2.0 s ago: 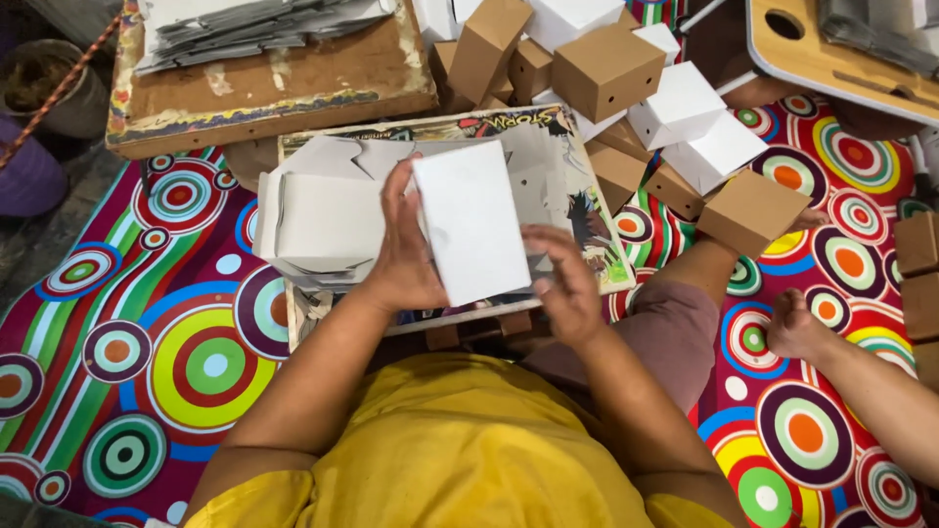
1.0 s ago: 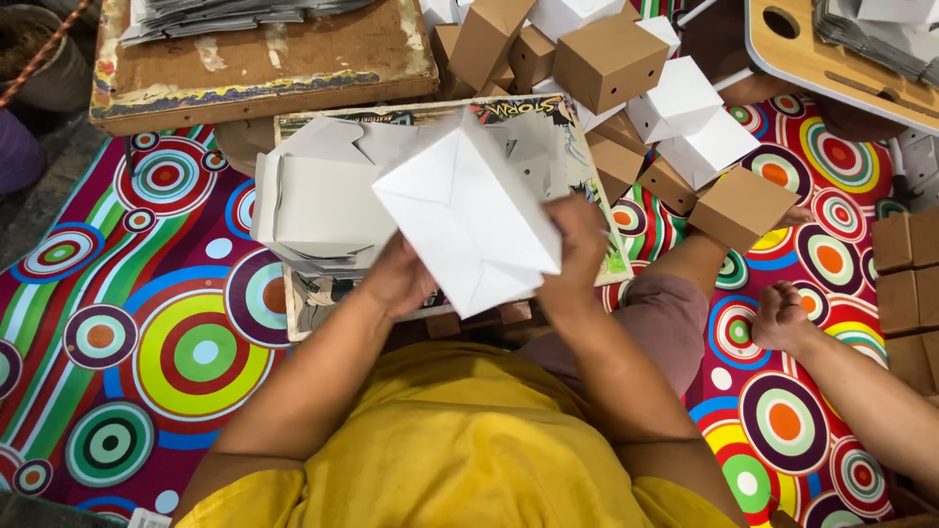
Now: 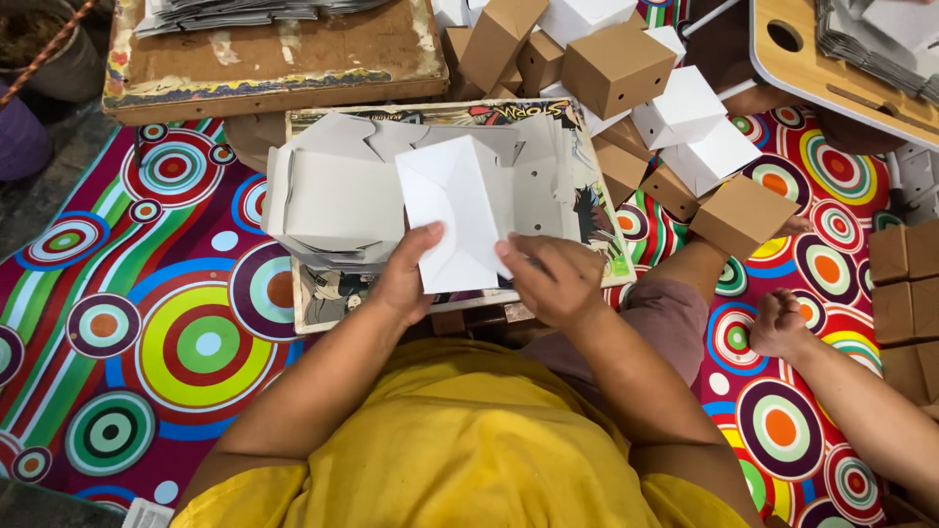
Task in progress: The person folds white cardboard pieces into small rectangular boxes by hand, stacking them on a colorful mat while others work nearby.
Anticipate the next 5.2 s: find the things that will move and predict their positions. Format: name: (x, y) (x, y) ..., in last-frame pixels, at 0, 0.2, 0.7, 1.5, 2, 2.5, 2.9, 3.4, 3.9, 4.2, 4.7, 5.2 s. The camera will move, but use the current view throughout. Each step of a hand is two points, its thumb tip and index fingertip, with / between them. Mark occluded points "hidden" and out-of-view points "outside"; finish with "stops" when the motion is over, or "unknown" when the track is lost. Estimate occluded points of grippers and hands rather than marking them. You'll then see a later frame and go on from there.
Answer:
white cardboard box: (452, 213) (476, 208) (484, 187) (487, 147) (482, 193) (499, 186) (491, 195) (416, 176) (446, 178) (433, 175) (441, 168) (438, 179)
left hand: (444, 225)/(470, 215) (435, 233)/(460, 227) (393, 222)/(459, 232) (383, 227)/(459, 224) (322, 217)/(424, 213) (384, 260)/(472, 251) (400, 295)/(469, 266) (372, 264)/(417, 209) (479, 279)/(481, 271) (442, 234)/(454, 216) (432, 238)/(438, 242) (394, 240)/(389, 230)
right hand: (514, 257)/(494, 248) (626, 173)/(622, 163) (582, 172)/(585, 164) (550, 198)/(554, 210) (536, 231)/(539, 240) (546, 216)/(554, 217) (550, 208)/(553, 213) (551, 202)/(566, 206) (474, 214)/(483, 214) (475, 232)/(470, 234) (519, 198)/(517, 198) (526, 225)/(519, 217)

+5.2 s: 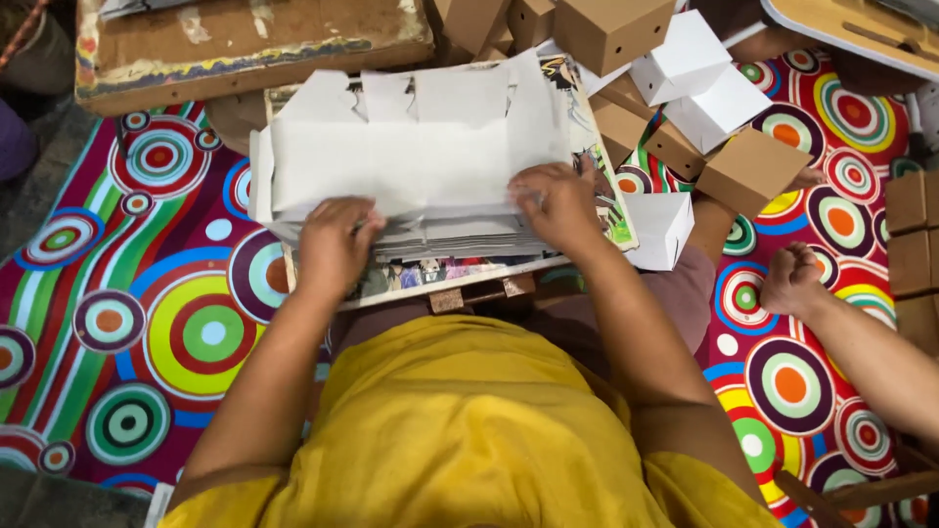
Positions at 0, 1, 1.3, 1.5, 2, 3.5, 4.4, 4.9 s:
white cardboard box with holes: (659, 229) (668, 221) (707, 141) (544, 248) (487, 213) (414, 238) (441, 235) (399, 221)
left hand: (380, 222)/(374, 212) (427, 216)/(424, 169) (487, 228)/(470, 148) (509, 274)/(480, 163) (488, 285)/(447, 211) (416, 272)/(362, 170) (455, 277)/(422, 190) (367, 208)/(343, 162)
right hand: (518, 198)/(511, 190) (652, 228)/(706, 231) (754, 185)/(744, 167) (577, 222)/(555, 216) (578, 266)/(579, 239) (490, 255)/(486, 211) (526, 223)/(529, 225) (453, 269)/(467, 256)

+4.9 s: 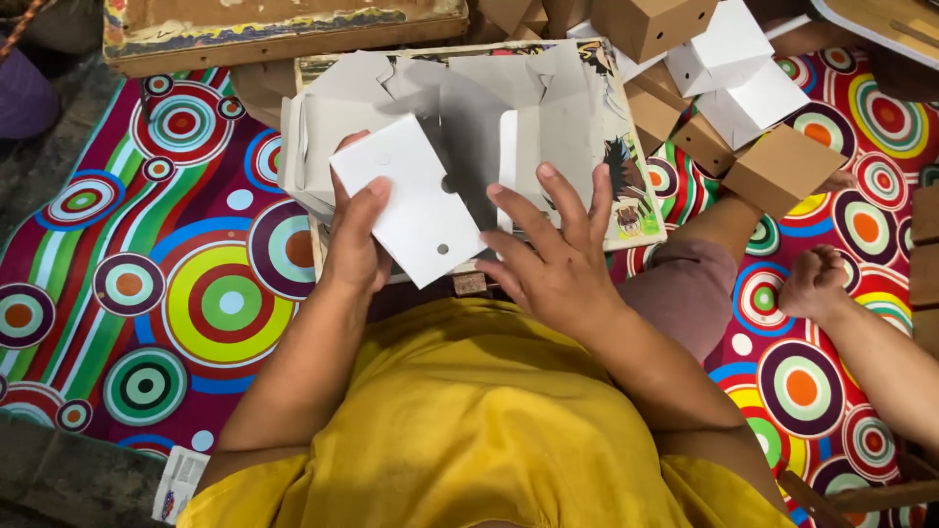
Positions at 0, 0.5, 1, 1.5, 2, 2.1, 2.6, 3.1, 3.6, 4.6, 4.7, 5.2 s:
white cardboard box with holes: (425, 198) (437, 158) (445, 155) (417, 134) (405, 81) (417, 92) (431, 137) (435, 143) (395, 102) stops
white cardboard box with holes: hidden hidden (685, 185) (685, 185) (685, 185) (685, 185) (685, 185) (685, 185) (670, 169) (538, 230) (496, 232) (400, 204)
left hand: (385, 185)/(362, 136) (319, 161)/(355, 139) (316, 168)/(354, 138) (383, 230)/(292, 180) (479, 255)/(411, 202) (478, 223)/(476, 175) (442, 193)/(446, 162) (442, 223)/(442, 208) (492, 242)/(495, 177) (495, 224)/(519, 147) (446, 211)/(485, 154) (368, 166)/(426, 155)
right hand: (473, 253)/(488, 241) (571, 179)/(603, 145) (529, 195)/(540, 197) (526, 191)/(530, 200) (454, 141)/(448, 145) (471, 156)/(467, 160) (569, 143)/(584, 117) (502, 222)/(500, 219) (656, 201)/(663, 165) (598, 223)/(563, 217) (563, 209)/(529, 207) (468, 264)/(454, 242)

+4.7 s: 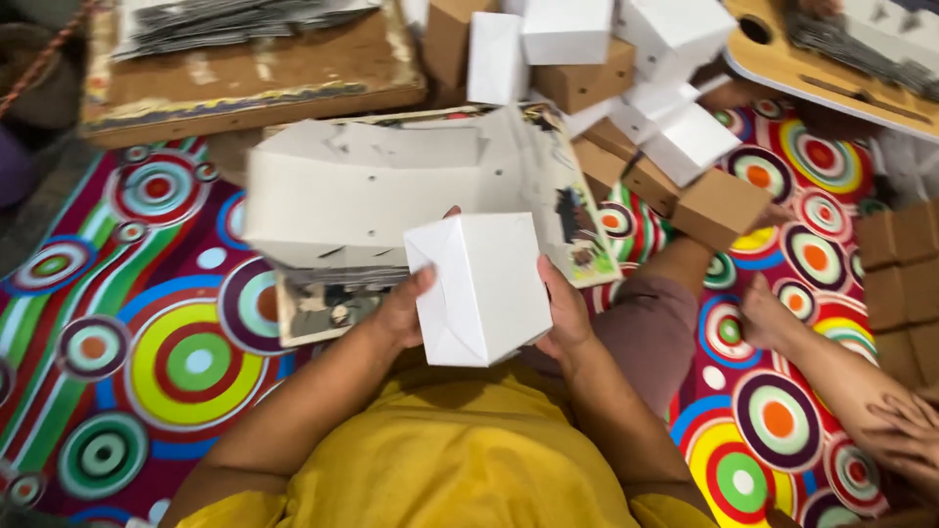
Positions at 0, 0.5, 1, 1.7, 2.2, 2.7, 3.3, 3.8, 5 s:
white cardboard box with holes: (477, 287) (385, 272) (410, 251) (407, 259) (399, 249) (389, 233) (426, 194) (387, 222) (402, 183)
left hand: (429, 269)/(464, 212) (354, 232)/(409, 217) (381, 276)/(420, 242) (379, 296)/(405, 251) (365, 283)/(390, 228) (314, 222)/(389, 204) (329, 264)/(330, 162) (375, 228)/(413, 227) (342, 247)/(365, 209)
right hand: (540, 257)/(509, 255) (452, 317)/(438, 298) (532, 227)/(553, 217) (503, 221)/(501, 210) (478, 241)/(481, 225) (474, 280)/(486, 220) (484, 252)/(518, 250) (457, 271)/(468, 262) (446, 249)/(458, 242)

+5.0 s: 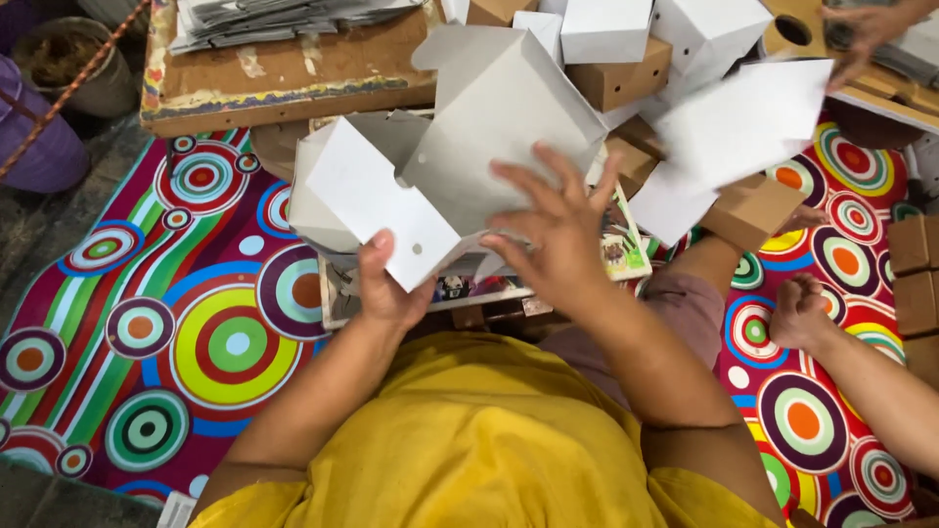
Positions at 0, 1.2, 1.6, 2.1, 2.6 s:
left hand: (379, 230)/(401, 197) (456, 245)/(453, 220) (431, 223)/(432, 228) (443, 224)/(439, 234) (453, 236)/(452, 241)
right hand: (477, 233)/(488, 228) (477, 234)/(468, 238) (548, 175)/(550, 174) (483, 233)/(478, 225) (483, 228)/(480, 242)

